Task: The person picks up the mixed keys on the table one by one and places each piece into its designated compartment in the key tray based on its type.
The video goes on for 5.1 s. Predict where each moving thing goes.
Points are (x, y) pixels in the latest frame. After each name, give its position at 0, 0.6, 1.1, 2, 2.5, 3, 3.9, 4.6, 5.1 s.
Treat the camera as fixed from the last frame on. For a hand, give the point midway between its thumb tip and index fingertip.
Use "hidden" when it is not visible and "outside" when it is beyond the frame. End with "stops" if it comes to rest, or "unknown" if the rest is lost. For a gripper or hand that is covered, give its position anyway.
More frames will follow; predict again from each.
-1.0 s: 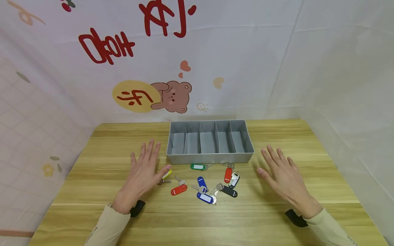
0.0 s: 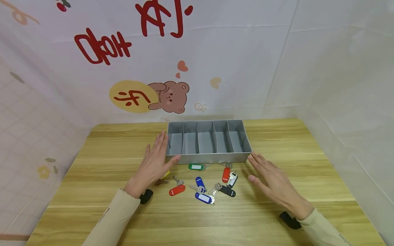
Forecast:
key with black tag: (232, 180) (232, 180) (232, 180) (232, 180) (233, 180) (233, 181) (240, 174) (248, 166) (249, 157)
right hand: (251, 167) (245, 171) (238, 174) (237, 175) (238, 177) (240, 177) (246, 174) (255, 164) (255, 153)

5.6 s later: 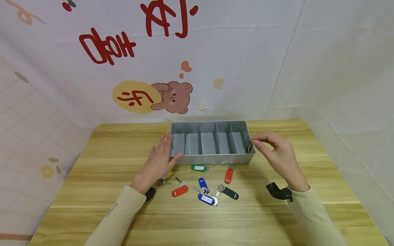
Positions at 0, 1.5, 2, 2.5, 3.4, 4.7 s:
key with black tag: (249, 146) (242, 141) (239, 143) stops
right hand: (255, 142) (244, 135) (241, 137) (243, 133) (238, 150) (223, 184)

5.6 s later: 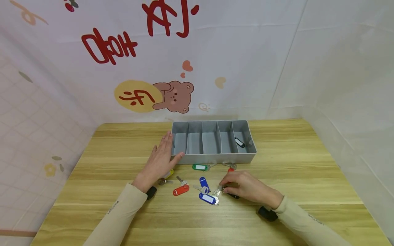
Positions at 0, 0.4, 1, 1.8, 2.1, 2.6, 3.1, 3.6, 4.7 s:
key with black tag: (230, 193) (231, 193) (231, 193) (230, 191) (228, 186) (232, 176) (240, 164) (243, 151) (244, 142)
right hand: (223, 190) (223, 192) (225, 192) (228, 187) (231, 184) (238, 175) (245, 162) (249, 148) (249, 136)

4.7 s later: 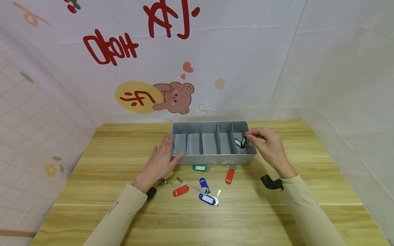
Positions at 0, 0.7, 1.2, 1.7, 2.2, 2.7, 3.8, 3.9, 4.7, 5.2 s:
key with black tag: (244, 142) (243, 144) (242, 151) stops
right hand: (249, 136) (246, 140) (244, 139) (247, 138) (246, 148) (240, 165) (228, 181) (228, 180) (231, 182) (235, 180)

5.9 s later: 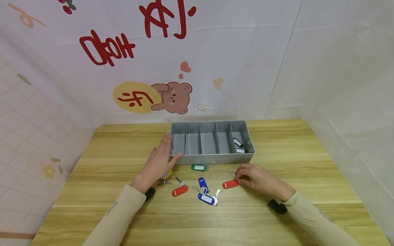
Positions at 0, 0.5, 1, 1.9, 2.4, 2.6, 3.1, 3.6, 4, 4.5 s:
key with red tag: (231, 183) (230, 182) (235, 179) (238, 160) (234, 149) (232, 146) (227, 143) (224, 143) stops
right hand: (238, 183) (238, 182) (239, 178) (242, 159) (237, 146) (235, 142) (229, 139) (226, 139) (225, 139) (224, 136)

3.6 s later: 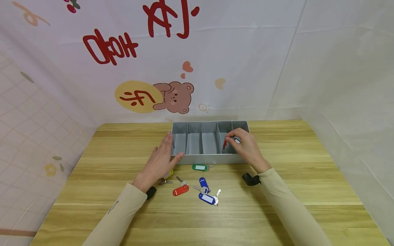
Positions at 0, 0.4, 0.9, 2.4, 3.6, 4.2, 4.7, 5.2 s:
right hand: (227, 139) (227, 139) (226, 136) (251, 146) unknown

